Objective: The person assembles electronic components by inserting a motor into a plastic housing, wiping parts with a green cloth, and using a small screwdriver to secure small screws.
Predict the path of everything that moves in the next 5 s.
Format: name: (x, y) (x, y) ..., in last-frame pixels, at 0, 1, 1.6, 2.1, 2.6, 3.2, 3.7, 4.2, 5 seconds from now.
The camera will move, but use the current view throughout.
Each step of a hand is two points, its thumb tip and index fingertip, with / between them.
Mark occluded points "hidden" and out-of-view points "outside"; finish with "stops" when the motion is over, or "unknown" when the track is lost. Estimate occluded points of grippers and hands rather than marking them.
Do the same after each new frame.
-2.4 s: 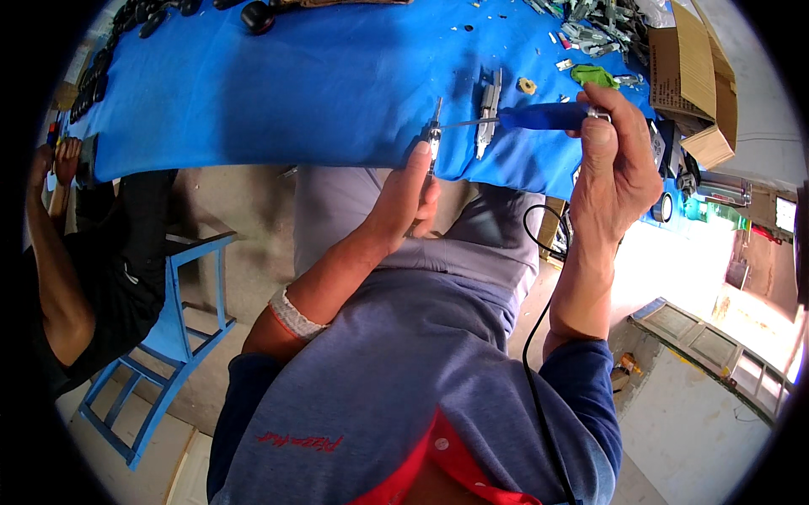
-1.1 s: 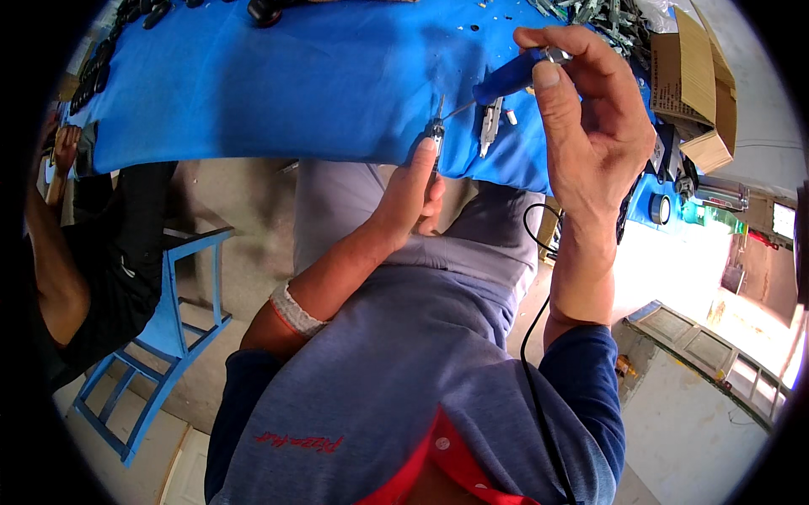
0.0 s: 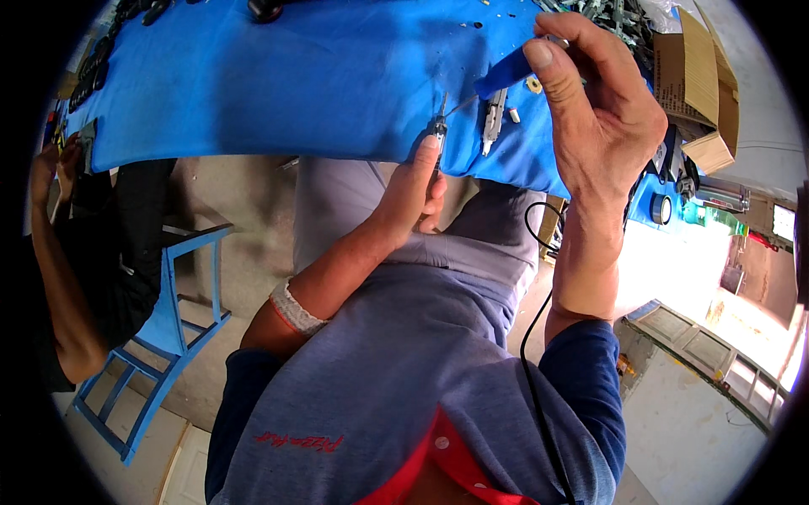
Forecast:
blue-handled screwdriver: (501, 77) (534, 95) (521, 96) (519, 100) (515, 102) (516, 108) (518, 107) (527, 101) (522, 82)
small motor assembly with metal shaft: (439, 133) (458, 133) (451, 130) (450, 131) (449, 130) (449, 130) (449, 129) (442, 128) (439, 125)
left hand: (430, 138)/(430, 193) (449, 139)/(446, 193) (442, 136)/(439, 195) (443, 135)/(436, 196) (441, 135)/(437, 195) (440, 134)/(436, 195) (441, 135)/(437, 193) (434, 138)/(435, 193) (430, 130)/(432, 186)
right hand: (532, 45)/(551, 15) (573, 76)/(576, 48) (558, 74)/(568, 50) (556, 79)/(573, 56) (547, 86)/(575, 58) (553, 97)/(582, 74) (560, 93)/(581, 72) (570, 84)/(586, 65) (594, 59)/(578, 29)

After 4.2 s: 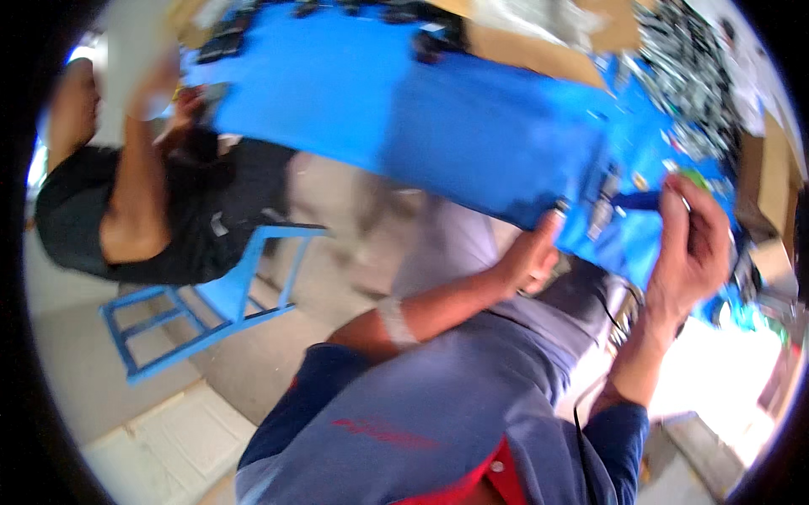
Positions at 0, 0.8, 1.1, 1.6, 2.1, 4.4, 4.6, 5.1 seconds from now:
blue-handled screwdriver: (632, 201) (641, 192) (637, 193) (632, 184) (629, 180) (652, 193) stops
right hand: (668, 199)/(682, 185) (689, 185)/(682, 155) (661, 182)/(677, 153) (660, 172)/(676, 149) (650, 170)/(669, 148) unknown

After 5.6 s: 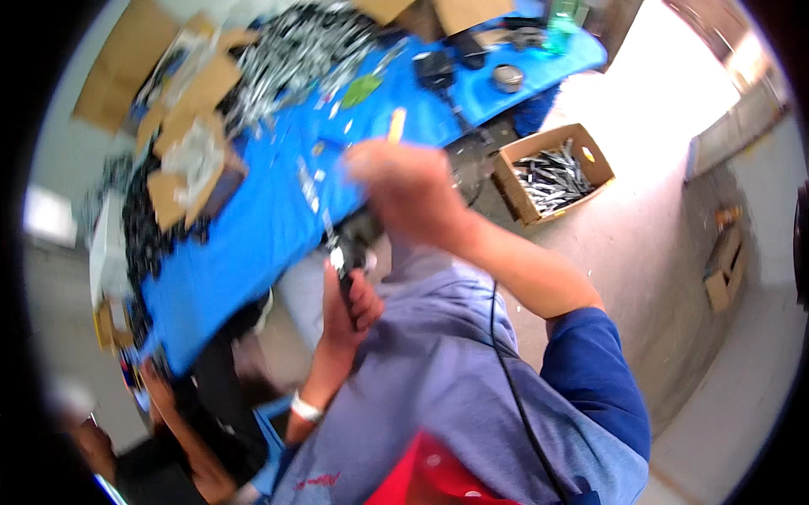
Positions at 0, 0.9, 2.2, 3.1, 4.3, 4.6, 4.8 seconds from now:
small motor assembly with metal shaft: hidden (394, 253) (406, 263) (401, 261) (389, 264) (355, 251) (306, 261)
right hand: (354, 195)/(351, 187) (375, 212)/(371, 225) (383, 222)/(381, 238) (380, 221)/(385, 238) (369, 224)/(373, 242) (319, 230)/(324, 247) (280, 238)/(283, 250)

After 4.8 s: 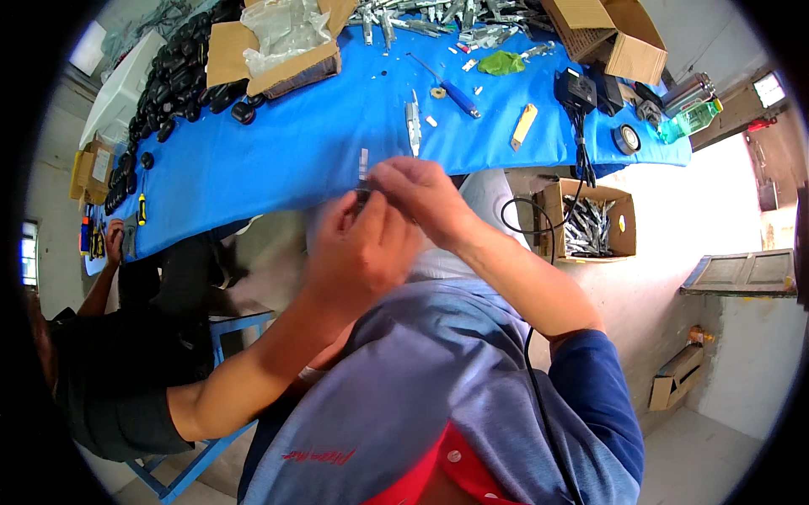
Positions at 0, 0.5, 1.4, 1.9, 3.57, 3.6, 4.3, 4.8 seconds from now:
blue-handled screwdriver: (451, 91) (451, 91) (421, 107) (406, 130) (413, 98) (413, 98) (439, 97) (447, 102)
small motor assembly with metal shaft: (362, 196) (148, 147) hidden hidden hidden hidden hidden hidden
left hand: (393, 244)/(396, 221) (337, 186)/(364, 221) (336, 93)/(364, 130) (373, 108)/(372, 141) (394, 130)/(381, 144) (393, 131)/(380, 144) (410, 138)/(400, 146) (421, 129)/(412, 144)
right hand: (381, 167)/(372, 181) (477, 105)/(485, 91) (436, 122)/(436, 120) (412, 158)/(415, 146) (422, 119)/(420, 115) (422, 119)/(420, 115) (438, 123)/(439, 115) (451, 121)/(453, 114)

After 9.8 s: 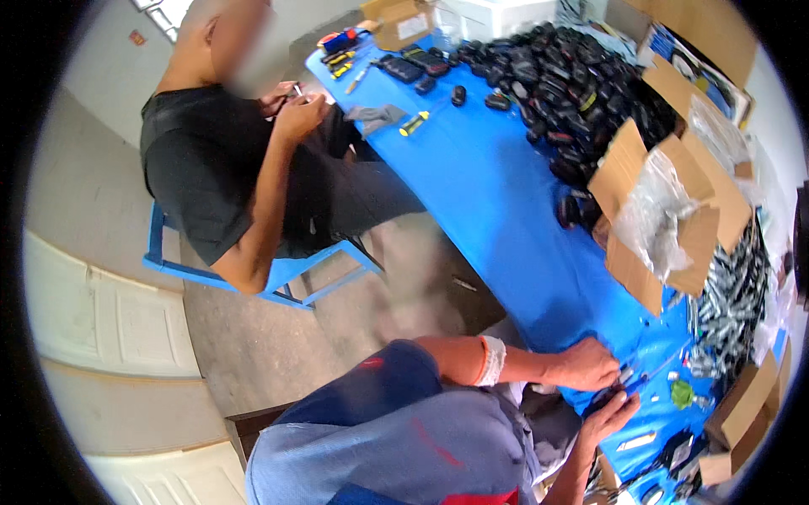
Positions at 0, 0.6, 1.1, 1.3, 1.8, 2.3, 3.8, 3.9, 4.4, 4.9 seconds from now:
blue-handled screwdriver: (638, 383) (655, 370) (647, 362) (647, 362) (647, 362) (647, 362) hidden hidden hidden hidden
long black plastic housing: hidden hidden hidden (722, 337) (704, 330) (686, 362) (626, 359) (625, 356) stops
left hand: (613, 375)/(600, 374) (608, 339)/(592, 336) (594, 279)/(577, 279) (597, 288)/(580, 288) (597, 289)/(582, 289) (601, 283)/(580, 290) (610, 374)/(603, 370) (608, 373)/(599, 369) (615, 369)/(603, 371) (617, 368)/(601, 370)
right hand: (624, 394)/(630, 386) (644, 388)/(650, 389) (706, 363)/(709, 360) (718, 341)/(725, 334) (715, 332)/(715, 331) (664, 373)/(667, 374) (626, 361)/(654, 345) (621, 360)/(653, 342) (635, 354)/(653, 338) (648, 340)/(654, 336)

